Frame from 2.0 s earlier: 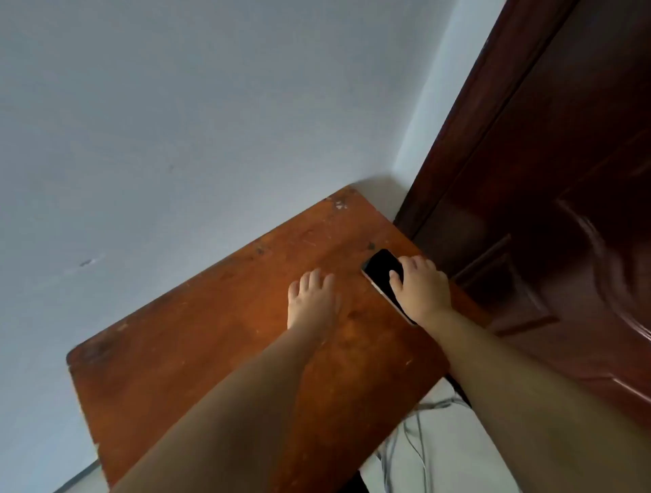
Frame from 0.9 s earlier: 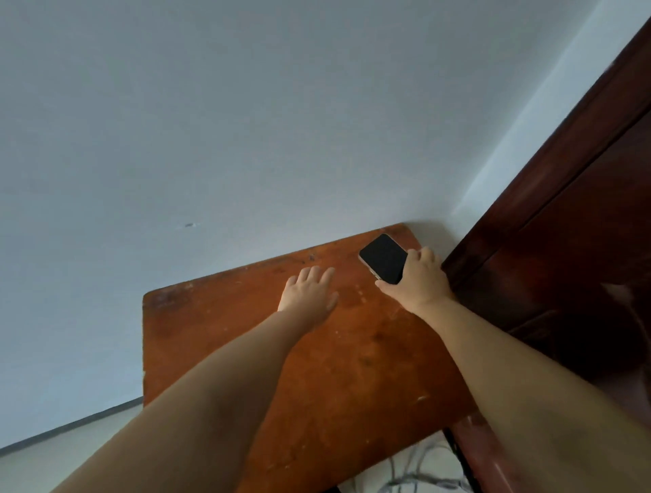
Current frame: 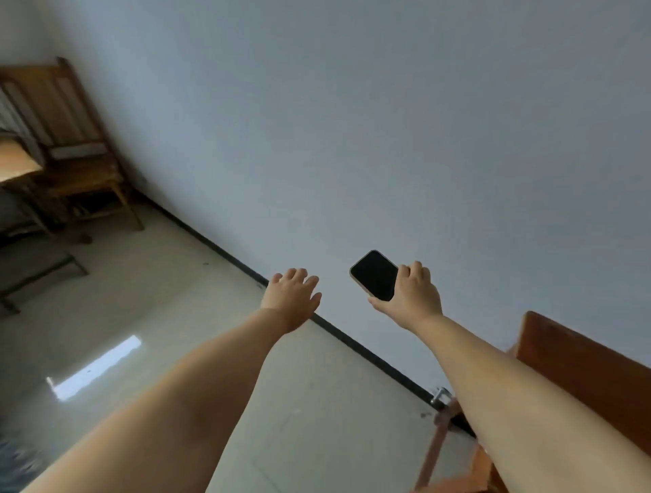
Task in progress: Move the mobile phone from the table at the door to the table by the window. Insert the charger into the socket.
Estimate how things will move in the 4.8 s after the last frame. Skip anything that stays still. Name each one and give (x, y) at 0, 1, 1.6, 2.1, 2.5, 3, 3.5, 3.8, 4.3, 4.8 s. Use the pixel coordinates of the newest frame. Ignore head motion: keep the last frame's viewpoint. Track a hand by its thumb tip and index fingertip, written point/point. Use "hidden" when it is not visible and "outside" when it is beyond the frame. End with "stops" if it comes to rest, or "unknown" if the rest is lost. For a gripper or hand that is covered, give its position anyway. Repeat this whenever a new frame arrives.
black smartphone: (382, 280) (58, 193) outside outside outside outside outside stops
left hand: (318, 291)/(314, 275) (7, 230)/outside outside outside outside outside outside outside outside outside
right hand: (368, 297)/(400, 277) (77, 219)/(84, 196) outside outside outside outside outside outside outside outside

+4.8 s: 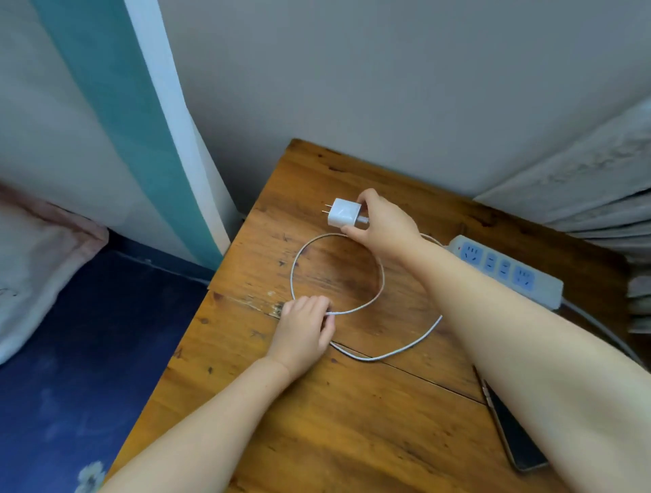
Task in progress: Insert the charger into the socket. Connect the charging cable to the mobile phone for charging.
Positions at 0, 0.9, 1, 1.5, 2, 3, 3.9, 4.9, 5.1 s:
black smartphone: (514, 427) (514, 427) (514, 427) (514, 427) (514, 427) (514, 427) (563, 406) (394, 323) (400, 333)
white charger plug: (344, 213) (528, 266) (520, 264) (518, 266) (515, 267) (521, 265) stops
white charging cable: (351, 295) (425, 318) (425, 319) (425, 321) (430, 316) (528, 351) (558, 351) (522, 369) (508, 378)
left hand: (330, 316)/(327, 314) (411, 330)/(413, 324) (410, 330)/(411, 327) (414, 333)/(416, 328) (427, 326)/(429, 325) (479, 440)/(474, 404) (543, 385)/(529, 380) (372, 318)/(371, 301) (377, 327)/(376, 310)
right hand: (343, 227)/(358, 204) (520, 276)/(529, 248) (516, 272)/(523, 245) (512, 272)/(522, 251) (512, 273)/(517, 255) (558, 421)/(557, 432) (561, 420)/(552, 429) (443, 399)/(418, 380) (432, 401)/(430, 435)

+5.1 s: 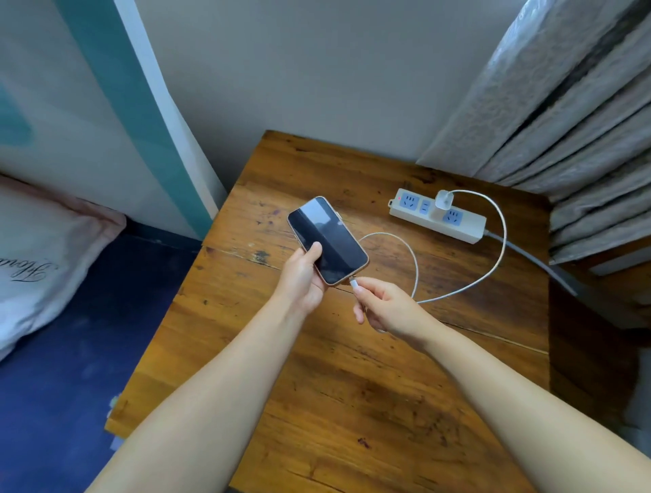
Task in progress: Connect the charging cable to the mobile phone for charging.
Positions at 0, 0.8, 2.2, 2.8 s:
black smartphone: (329, 240) (330, 232) (276, 246) (253, 263)
white charging cable: (417, 272) (400, 294) (370, 289) (351, 292)
left hand: (319, 246)/(323, 239) (322, 239)/(329, 225) (253, 245)/(273, 240) (206, 247)/(229, 254)
right hand: (350, 281)/(347, 301) (361, 268)/(347, 272) (303, 258)/(288, 257) (279, 267)/(271, 268)

